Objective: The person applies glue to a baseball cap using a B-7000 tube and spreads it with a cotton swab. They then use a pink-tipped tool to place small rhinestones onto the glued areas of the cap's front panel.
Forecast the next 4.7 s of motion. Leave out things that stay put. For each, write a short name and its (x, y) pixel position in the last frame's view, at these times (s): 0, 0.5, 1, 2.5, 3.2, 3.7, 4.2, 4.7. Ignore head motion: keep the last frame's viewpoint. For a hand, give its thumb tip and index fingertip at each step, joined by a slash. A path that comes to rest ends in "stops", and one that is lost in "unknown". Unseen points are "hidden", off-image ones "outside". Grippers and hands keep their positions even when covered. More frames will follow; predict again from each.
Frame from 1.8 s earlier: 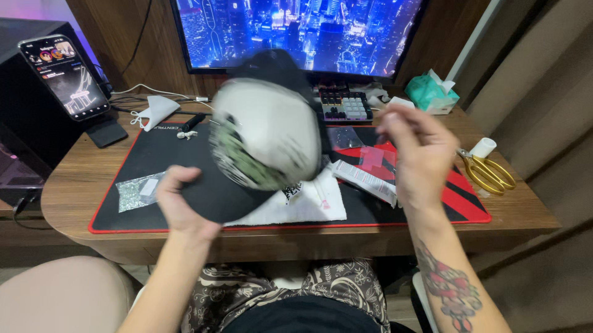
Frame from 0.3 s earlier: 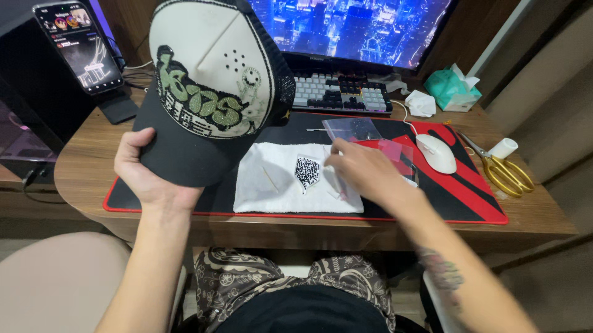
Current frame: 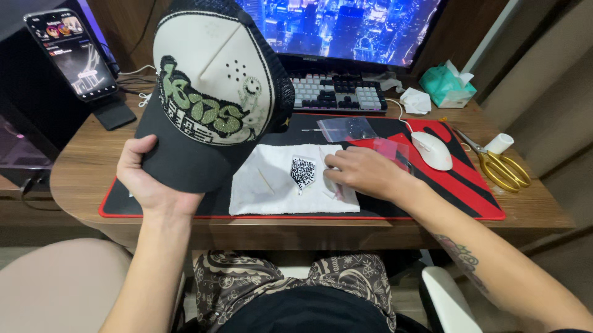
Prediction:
black and white baseball cap: (215, 97) (219, 97) (226, 100) (238, 105) (290, 136) (319, 154) stops
white pink-tipped rhinestone pen: (337, 184) (360, 131) (344, 153) (333, 144) (478, 114) (499, 136) (497, 143) (492, 144)
left hand: (154, 141)/(165, 115) (157, 142)/(170, 116) (165, 139)/(176, 115) (177, 138)/(186, 118) (236, 159)/(244, 146) (260, 173)/(267, 163) (254, 179)/(267, 162) (252, 179)/(267, 161)
right hand: (333, 178)/(335, 176) (351, 138)/(356, 125) (319, 159)/(323, 147) (311, 162)/(309, 162) (424, 117)/(414, 116) (416, 129)/(408, 125) (417, 132)/(413, 130) (411, 133)/(408, 133)

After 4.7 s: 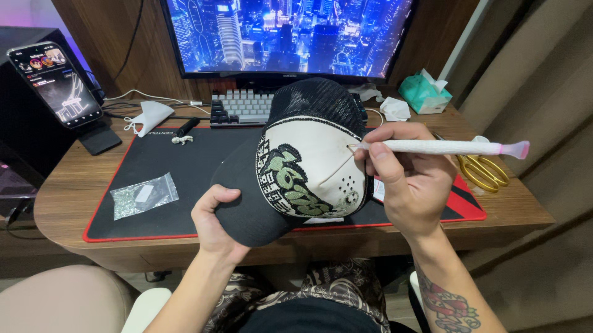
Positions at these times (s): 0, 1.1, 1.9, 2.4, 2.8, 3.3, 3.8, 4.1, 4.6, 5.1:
black and white baseball cap: (296, 164) (218, 123) (220, 124) (224, 126) (224, 130) (269, 151) (286, 159) (287, 159) (284, 158) (256, 140)
white pink-tipped rhinestone pen: (443, 147) (361, 133) (312, 156) (311, 156) (323, 150) (425, 126) (421, 144) (418, 144) (412, 146) (413, 124)
left hand: (234, 193)/(248, 175) (159, 161)/(168, 136) (159, 161)/(168, 138) (166, 161)/(174, 141) (168, 163)/(175, 144) (213, 178)/(219, 162) (229, 185)/(234, 176) (230, 185)/(236, 174) (229, 182)/(233, 173) (197, 172)/(205, 154)
right hand: (376, 141)/(374, 141) (330, 145)/(329, 140) (295, 174)/(294, 174) (294, 174)/(294, 175) (299, 167)/(299, 168) (372, 126)/(370, 123) (355, 137)/(355, 131) (353, 137)/(354, 132) (351, 139)/(352, 133) (380, 114)/(374, 116)

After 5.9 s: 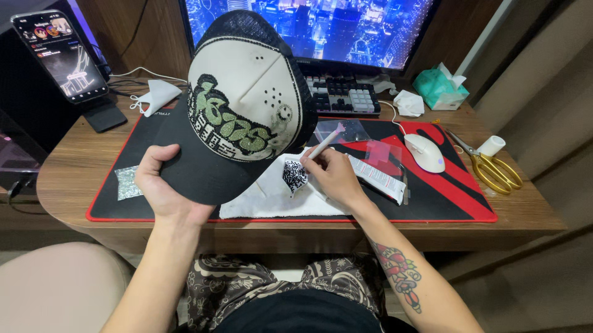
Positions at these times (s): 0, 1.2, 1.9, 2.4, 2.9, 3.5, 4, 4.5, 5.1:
black and white baseball cap: (241, 109) (298, 147) stops
white pink-tipped rhinestone pen: (323, 144) (448, 112) (444, 118) (443, 118) (442, 117) (451, 112) (450, 113) (448, 117) (433, 130)
left hand: (177, 145)/(185, 121) (240, 166)/(248, 155) (245, 172)/(251, 165) stops
right hand: (304, 160)/(303, 161) (398, 111)/(388, 115) (382, 116)/(378, 123) (381, 117)/(376, 123) (381, 117)/(377, 121) (402, 111)/(393, 117) (399, 113)/(391, 119) (392, 116)/(383, 123) (368, 129)/(367, 131)

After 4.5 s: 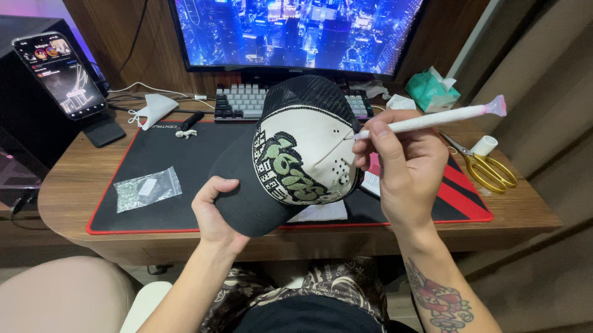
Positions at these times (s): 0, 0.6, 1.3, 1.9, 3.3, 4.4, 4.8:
black and white baseball cap: (295, 155) (295, 156) (294, 155) (246, 132) (217, 126) (253, 134) (278, 151)
white pink-tipped rhinestone pen: (429, 120) (414, 134) (411, 133) (405, 114) (321, 188) (341, 204) (341, 204)
B-7000 glue tube: (371, 183) (371, 183) (371, 183) (371, 183) hidden (348, 171) (386, 131)
left hand: (237, 180)/(243, 171) (238, 181)/(245, 172) (238, 179)/(242, 173) (195, 161)/(202, 146) (168, 152)/(175, 135) (198, 161)/(204, 146) (224, 174)/(230, 164)
right hand: (376, 121)/(369, 129) (354, 135)/(353, 137) (351, 134)/(350, 135) (371, 114)/(365, 120) (320, 174)/(307, 170) (345, 186)/(347, 162) (379, 126)/(392, 93)

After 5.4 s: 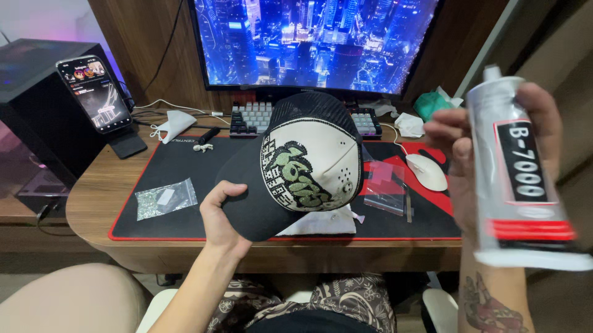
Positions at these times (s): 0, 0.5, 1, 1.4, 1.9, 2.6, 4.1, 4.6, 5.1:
black and white baseball cap: (298, 166) (306, 169) (309, 172) (312, 173) (311, 173) (328, 192) (319, 184) stops
B-7000 glue tube: (514, 171) (472, 158) (496, 174) (498, 180) (502, 184) (498, 152) (472, 158) (482, 161) (482, 163)
left hand: (242, 188)/(249, 180) (247, 191)/(255, 182) (248, 196)/(261, 178) (250, 199)/(262, 183) (248, 198)/(264, 183) (269, 203)/(291, 190) (265, 205)/(276, 191) stops
right hand: (460, 146)/(520, 89) (422, 162)/(412, 140) (417, 167)/(413, 149) (409, 168)/(410, 162) (431, 179)/(418, 167) (545, 134)/(476, 142) (386, 145)/(395, 152) (395, 146)/(403, 153) (400, 147)/(403, 151)

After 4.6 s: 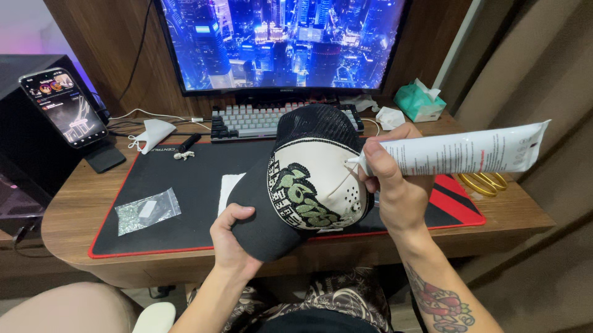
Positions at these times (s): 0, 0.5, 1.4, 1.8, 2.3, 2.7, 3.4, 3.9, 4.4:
B-7000 glue tube: (452, 153) (452, 154) (449, 155) (447, 159) (449, 168) (443, 166) (442, 166) (441, 167) (440, 171)
right hand: (370, 142)/(378, 149) (374, 143)/(378, 147) (371, 145)/(374, 148) (364, 155)/(369, 157) (356, 165)/(367, 163) (355, 164)/(365, 163) (354, 164)/(364, 163) (353, 165)/(364, 163) (349, 166)/(364, 164)

